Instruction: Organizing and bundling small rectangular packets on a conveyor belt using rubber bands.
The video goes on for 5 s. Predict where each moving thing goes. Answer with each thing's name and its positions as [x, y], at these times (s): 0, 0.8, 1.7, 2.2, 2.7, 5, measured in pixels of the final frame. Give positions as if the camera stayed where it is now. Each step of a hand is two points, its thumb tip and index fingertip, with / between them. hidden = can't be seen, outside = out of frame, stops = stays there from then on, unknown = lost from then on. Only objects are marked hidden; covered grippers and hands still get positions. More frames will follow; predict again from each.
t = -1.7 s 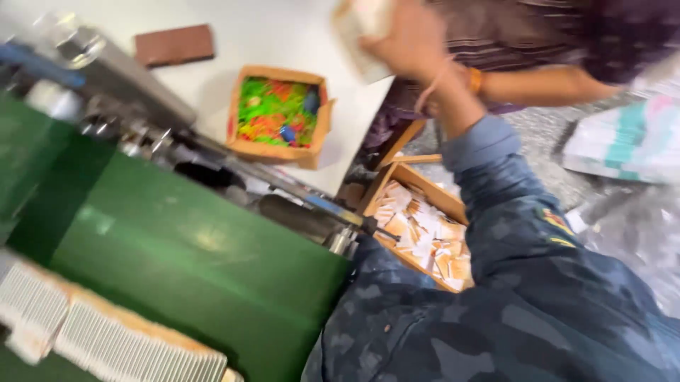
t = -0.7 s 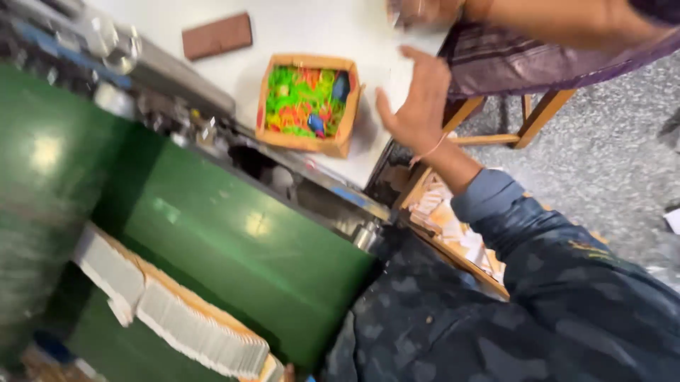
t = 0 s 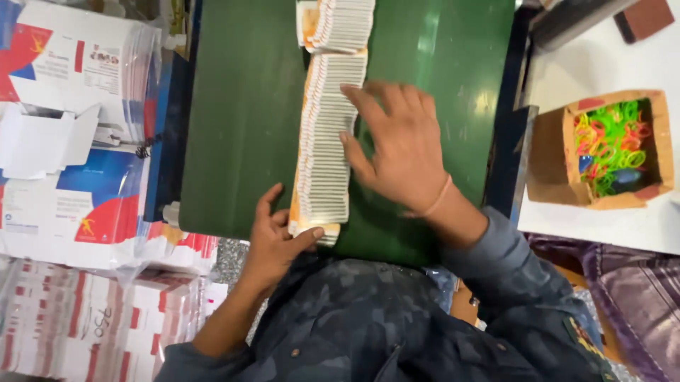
stack of white and orange packets: [327, 146] [332, 161] [406, 45] [457, 6] outside outside
left hand: [318, 230]/[280, 185] [320, 143]/[318, 133] [401, 111]/[407, 54] outside outside [335, 212]/[294, 176]
right hand: [345, 136]/[347, 86] [341, 135]/[344, 118] [443, 105]/[477, 40] [479, 55]/outside [452, 77]/outside outside

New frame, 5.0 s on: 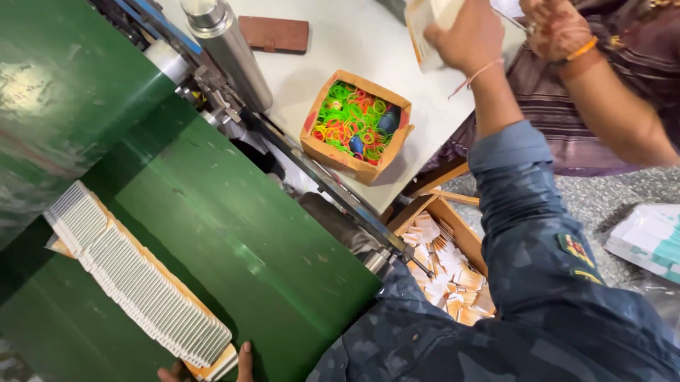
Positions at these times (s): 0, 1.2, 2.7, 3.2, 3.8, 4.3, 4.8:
stack of white and orange packets: [436, 30] hidden hidden hidden hidden hidden [629, 7]
stack of white and orange packets: [159, 302] [190, 284] [181, 367] [228, 178] [238, 170] [234, 159] [240, 167]
left hand: [244, 342]/[182, 354] [244, 338]/[165, 340] outside [246, 204]/[203, 156] [232, 157]/[194, 148] [244, 150]/[210, 127] [232, 152]/[221, 135]
right hand: [431, 32]/[464, 2] [405, 130]/[414, 112] [228, 374]/[202, 354] [270, 206]/[229, 150] [282, 210]/[253, 152] [254, 216]/[241, 135] [250, 213]/[252, 150]

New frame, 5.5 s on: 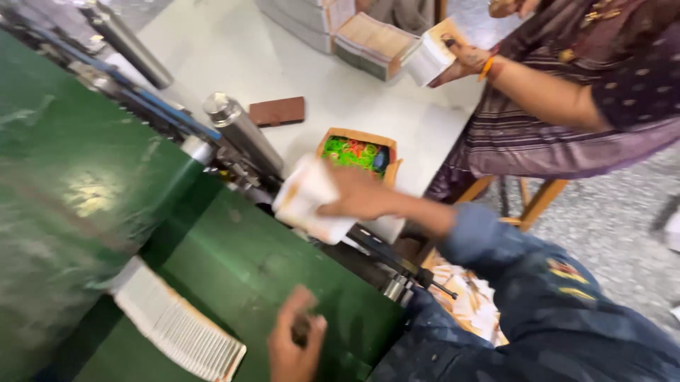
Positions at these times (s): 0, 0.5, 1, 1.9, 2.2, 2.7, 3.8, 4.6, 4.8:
stack of white and orange packets: [312, 199] [411, 122] [398, 103] [387, 98] [381, 99] [352, 156] stops
stack of white and orange packets: [178, 324] [178, 324] [178, 324] [178, 324] [178, 324] [178, 324] [187, 314] [219, 274] [193, 233]
left hand: [318, 317]/[297, 293] [357, 323]/[347, 298] [355, 317]/[347, 298] [301, 352]/[281, 339] outside outside [164, 315]/[188, 294] [242, 303]/[208, 282] [209, 246]/[175, 219]
right hand: [322, 210]/[330, 159] [403, 133]/[427, 111] [392, 114]/[416, 91] [386, 113]/[410, 75] [382, 113]/[398, 84] [343, 184]/[339, 174] [160, 311]/[146, 299] [237, 288]/[220, 253] [213, 242]/[187, 206]

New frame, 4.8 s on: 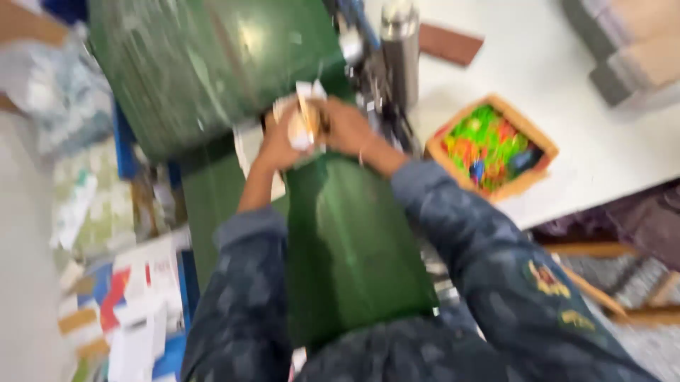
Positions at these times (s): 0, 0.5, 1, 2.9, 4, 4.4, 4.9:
stack of white and orange packets: [303, 119] [314, 108] [316, 103] [671, 92] [641, 95] [654, 75] [651, 91]
left hand: [308, 138]/[296, 98] [312, 98]/[293, 87] [320, 93]/[305, 83] [365, 255]/[365, 247] [387, 264]/[390, 256] [359, 248]/[355, 237] [319, 216]/[261, 204]
right hand: [314, 138]/[311, 93] [316, 137]/[333, 88] [313, 152]/[328, 94] [643, 100]/outside [621, 102]/outside [637, 91]/outside [642, 106]/outside

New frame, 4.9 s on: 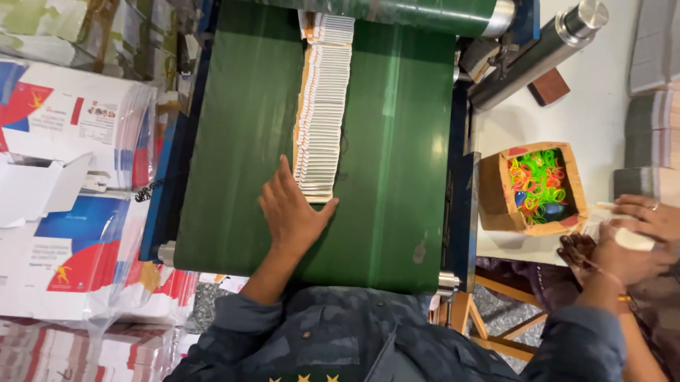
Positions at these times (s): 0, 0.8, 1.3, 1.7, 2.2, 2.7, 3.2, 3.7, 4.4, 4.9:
stack of white and orange packets: [322, 125] [321, 121] [322, 111] [335, 194] [406, 80] [440, 69] [435, 74] [436, 84] [432, 89] [432, 94]
left hand: [334, 201]/[282, 158] [315, 129]/[287, 123] [315, 102]/[295, 92] [327, 229]/[316, 188] [401, 56]/[401, 36] [445, 74]/[451, 32] [433, 68]/[439, 35] [436, 89]/[442, 46] [442, 86]/[435, 53] [461, 93]/[442, 61]
right hand: [610, 236]/[668, 242] [325, 94]/[326, 63] [326, 95]/[332, 79] [346, 214]/[362, 187] [420, 118]/[454, 70] [413, 124]/[473, 67] [422, 115]/[476, 65] [423, 116]/[466, 74] [419, 129]/[454, 89] [421, 104]/[455, 90]

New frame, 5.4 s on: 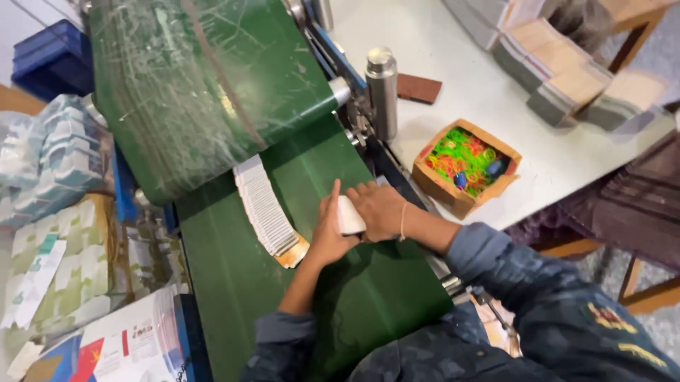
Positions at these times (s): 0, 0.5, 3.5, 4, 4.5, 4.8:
stack of white and orange packets: [350, 214] [494, 132] [541, 113] [543, 108] [535, 108] [504, 111]
left hand: [360, 237]/[335, 180] [366, 237]/[344, 200] unknown
right hand: [363, 234]/[355, 197] [463, 171]/[487, 123] [544, 92]/[578, 73] [531, 122]/[571, 99] [518, 120]/[582, 92] [388, 195]/[397, 170]

